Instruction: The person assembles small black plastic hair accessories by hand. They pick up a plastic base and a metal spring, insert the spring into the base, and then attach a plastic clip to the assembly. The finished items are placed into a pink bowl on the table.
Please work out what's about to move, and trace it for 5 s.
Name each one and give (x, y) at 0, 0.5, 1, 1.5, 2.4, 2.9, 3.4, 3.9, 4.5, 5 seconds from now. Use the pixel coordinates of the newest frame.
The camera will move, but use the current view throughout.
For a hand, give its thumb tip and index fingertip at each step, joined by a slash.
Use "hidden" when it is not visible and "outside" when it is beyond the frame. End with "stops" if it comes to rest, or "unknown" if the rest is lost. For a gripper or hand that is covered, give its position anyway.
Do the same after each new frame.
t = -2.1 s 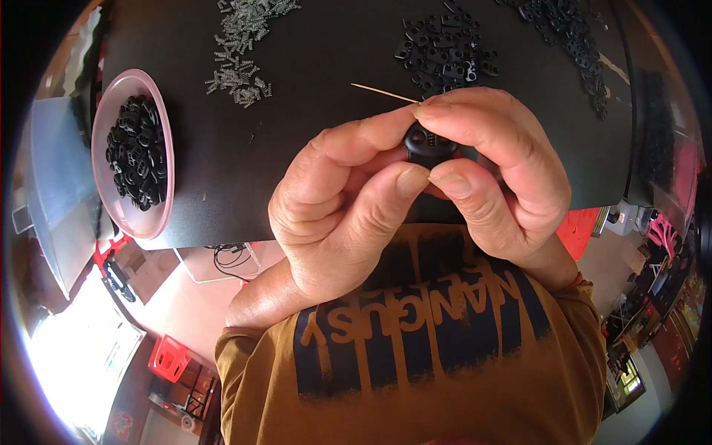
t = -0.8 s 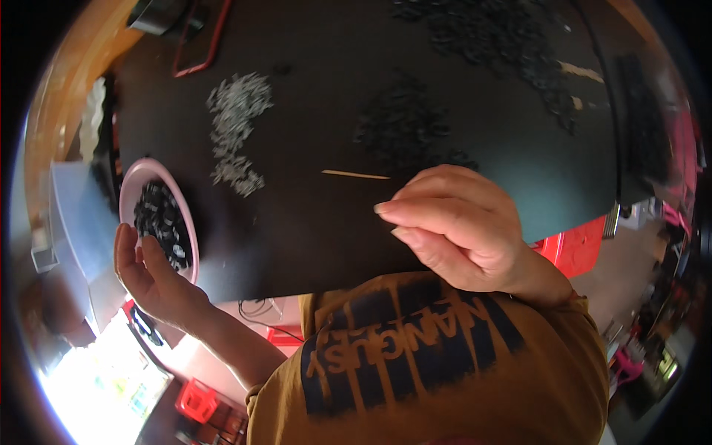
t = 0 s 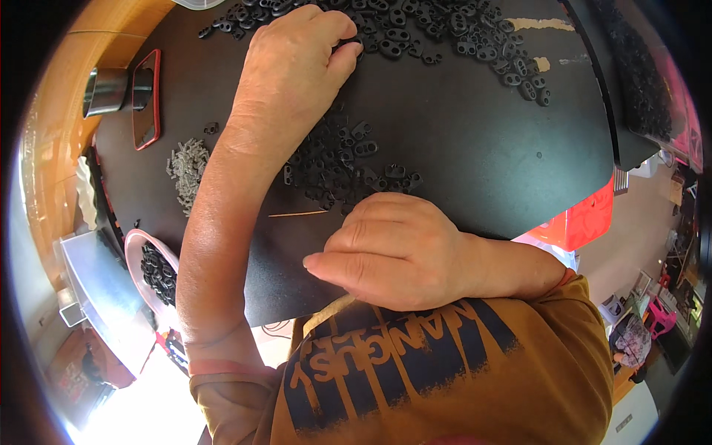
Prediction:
flat black plastic insert: hidden hidden hidden hidden (292, 274) (276, 292) (256, 299) (280, 305) (275, 305) (232, 289)
left hand: (359, 47)/(350, 32) (339, 82)/(338, 65) (371, 131)/(373, 98) (395, 127)/(395, 110) (278, 282)/(281, 243) (282, 296)/(266, 282) (255, 296)/(251, 278) (277, 314)/(277, 299) (274, 313)/(271, 297) (233, 294)/(220, 276)
right hand: (346, 278)/(331, 263) (349, 285)/(327, 266) (343, 290)/(323, 274) (344, 293)/(338, 275) (326, 277)/(303, 260) (286, 296)/(273, 293) (270, 292)/(242, 295) (237, 223)/(227, 218) (242, 218)/(236, 218) (251, 282)/(231, 278)

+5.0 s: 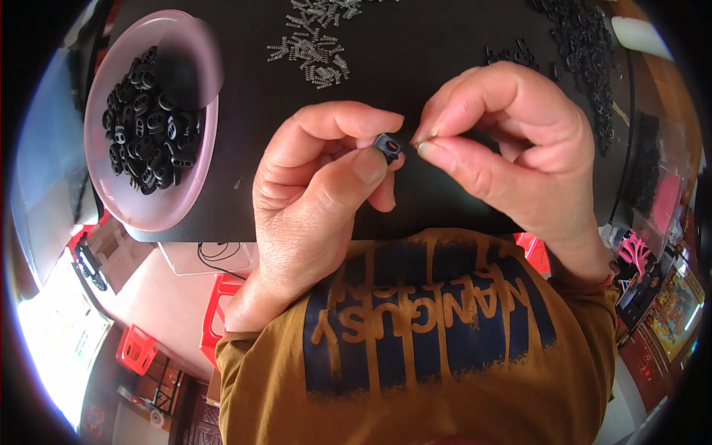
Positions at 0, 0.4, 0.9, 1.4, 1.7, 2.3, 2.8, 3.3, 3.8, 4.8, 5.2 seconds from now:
flat black plastic insert: (387, 148) (420, 159) (431, 161) (435, 160) (439, 158) (449, 153) (462, 164) (455, 155) (430, 166) (476, 163) (506, 169)
small metal spring: (415, 146) (437, 163) (443, 167) hidden hidden hidden hidden hidden (442, 172) (488, 168) (519, 176)
left hand: (375, 159)/(382, 117) (407, 171)/(408, 129) (413, 172)/(420, 133) (413, 173)/(429, 142) (421, 174)/(432, 136) (423, 172)/(446, 124) (447, 171)/(446, 154) (446, 166)/(448, 147) (427, 169)/(427, 157) (468, 159)/(470, 151) (500, 165)/(499, 138)
right hand: (442, 153)/(446, 128) (459, 173)/(470, 149) (463, 179)/(474, 161) (465, 176)/(473, 161) (468, 174)/(478, 160) (479, 167)/(494, 147) (496, 158)/(496, 133) (491, 178)/(498, 131) (555, 128)/(560, 115) (567, 72)/(572, 77) (605, 138)/(591, 110)

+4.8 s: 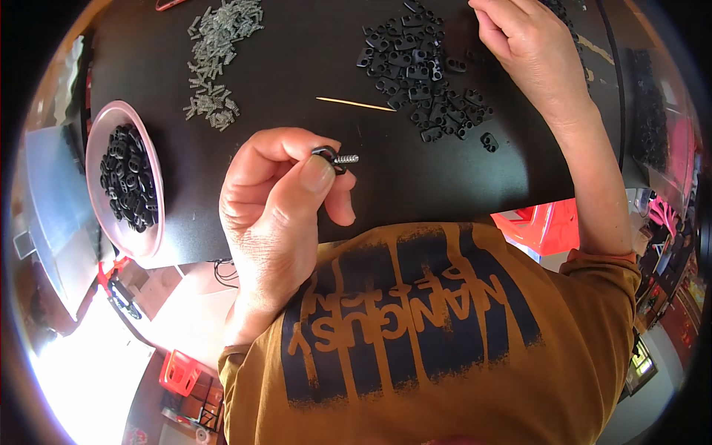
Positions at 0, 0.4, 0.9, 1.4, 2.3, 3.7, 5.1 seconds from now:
flat black plastic insert: (327, 159) (346, 157) (362, 150) (366, 149) (372, 145) (386, 149) (386, 156)
small metal spring: (347, 159) (369, 158) (387, 150) (390, 148) hidden (397, 128) hidden
oval black plastic shell: hidden (481, 70) (425, 132) (411, 139) (394, 141) (394, 127) (387, 145)
left hand: (311, 160)/(320, 149) (325, 157)/(334, 126) (346, 150)/(349, 119) (354, 150)/(351, 116) (362, 168)/(354, 127) (380, 174)/(369, 93) (387, 182)/(373, 126)
right hand: (484, 13)/(491, 16) (511, 62)/(477, 37) (458, 154)/(420, 89) (445, 160)/(413, 101) (424, 148)/(400, 117) (424, 149)/(391, 102) (415, 167)/(376, 117)

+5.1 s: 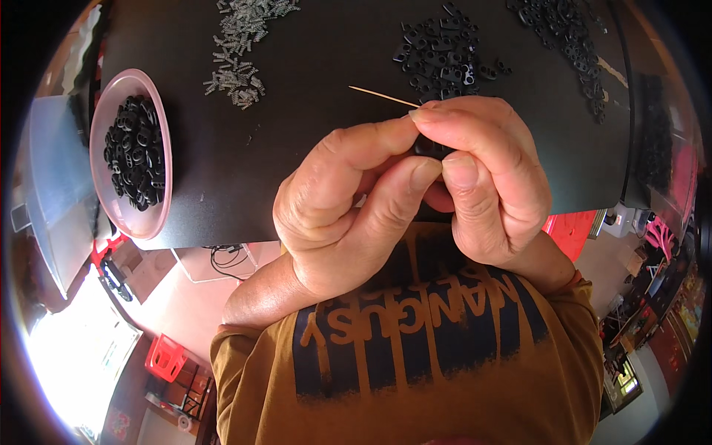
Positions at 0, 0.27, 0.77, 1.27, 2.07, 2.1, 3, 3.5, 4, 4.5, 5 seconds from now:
left hand: (423, 179)/(419, 122) (402, 170)/(408, 123) (105, 216)/(85, 205) (272, 32)/(276, 14) outside outside (315, 7)/(315, 4) outside outside (402, 63)/(406, 11) (447, 118)/(415, 46)
right hand: (460, 167)/(425, 113) (427, 169)/(411, 113) (449, 169)/(441, 134) (489, 163)/(494, 143) (488, 152)/(494, 127) (488, 151)/(494, 128) (482, 154)/(489, 132) (501, 144)/(493, 116) (493, 111)/(462, 86) (480, 89)/(457, 48) (462, 121)/(452, 105)

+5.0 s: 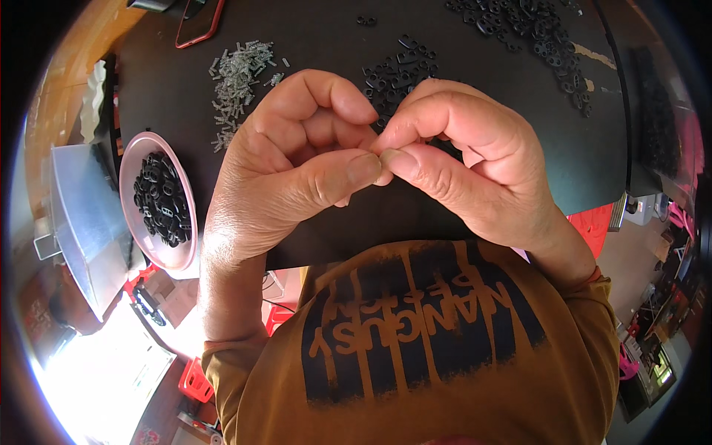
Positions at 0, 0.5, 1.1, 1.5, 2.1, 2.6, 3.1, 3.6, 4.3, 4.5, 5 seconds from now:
flat black plastic insert: (366, 21) (366, 21) (366, 21) (386, 43) (429, 101) (424, 112) (421, 113) (418, 119) (374, 119) (365, 134) (362, 146)
small metal spring: hidden (393, 140) (438, 105) (451, 100) (456, 98) (443, 109) (437, 107) (417, 109) (392, 112) (381, 125) (378, 139)
left hand: (377, 166)/(355, 101) (332, 127)/(323, 95) (342, 32)/(340, 14) (363, 15)/(356, 8) (412, 99)/(418, 76) (410, 116)/(413, 95) (410, 115)/(405, 94) (411, 127)/(407, 102) (370, 124)/(367, 103) (357, 138)/(355, 118) (355, 153)/(353, 132)
right hand: (398, 162)/(388, 150) (415, 141)/(405, 125) (458, 89)/(446, 109) (471, 83)/(461, 113) (485, 82)/(455, 95) (476, 100)/(447, 102) (469, 104)/(446, 101) (452, 123)/(439, 111) (460, 93)/(463, 77) (482, 38)/(492, 21) (490, 40)/(488, 28)

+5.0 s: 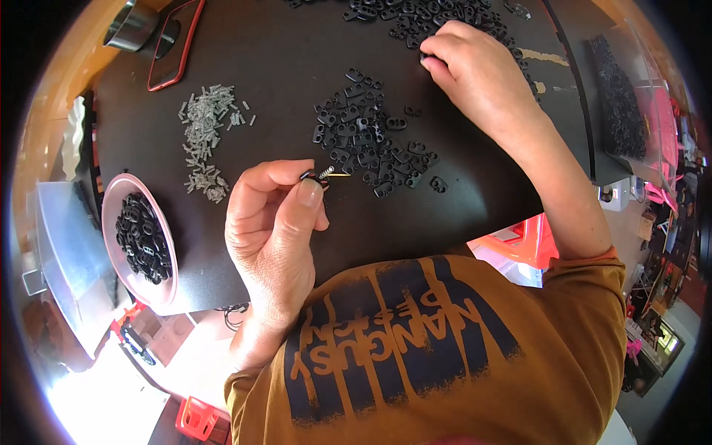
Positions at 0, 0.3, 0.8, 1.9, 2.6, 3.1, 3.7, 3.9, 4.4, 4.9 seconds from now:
flat black plastic insert: (314, 180) (317, 183) (328, 204) (341, 203) (348, 207) (351, 210) stops
small metal spring: (327, 172) (331, 175) (346, 196) (357, 198) (357, 191) (356, 189) (354, 195) (361, 194) (361, 193) (353, 193)
oval black plastic shell: (424, 57) (418, 69) (410, 141) (367, 192) (355, 190) (355, 189) (353, 195) (357, 193) (360, 192) (352, 193)
left hand: (307, 187)/(304, 168) (313, 193)/(306, 171) (319, 205)/(317, 184) (340, 210)/(333, 188) (346, 218)/(331, 169) (350, 238)/(334, 173) (353, 238)/(332, 183) (358, 231)/(334, 175) (358, 231)/(333, 171) (353, 233)/(336, 182)
right hand: (435, 60)/(433, 49) (433, 76)/(436, 73) (430, 126)/(397, 114) (400, 186)/(363, 177) (379, 196)/(347, 174) (370, 226)/(339, 165) (373, 223)/(335, 171) (382, 198)/(344, 172) (378, 209)/(349, 174) (373, 218)/(336, 172)

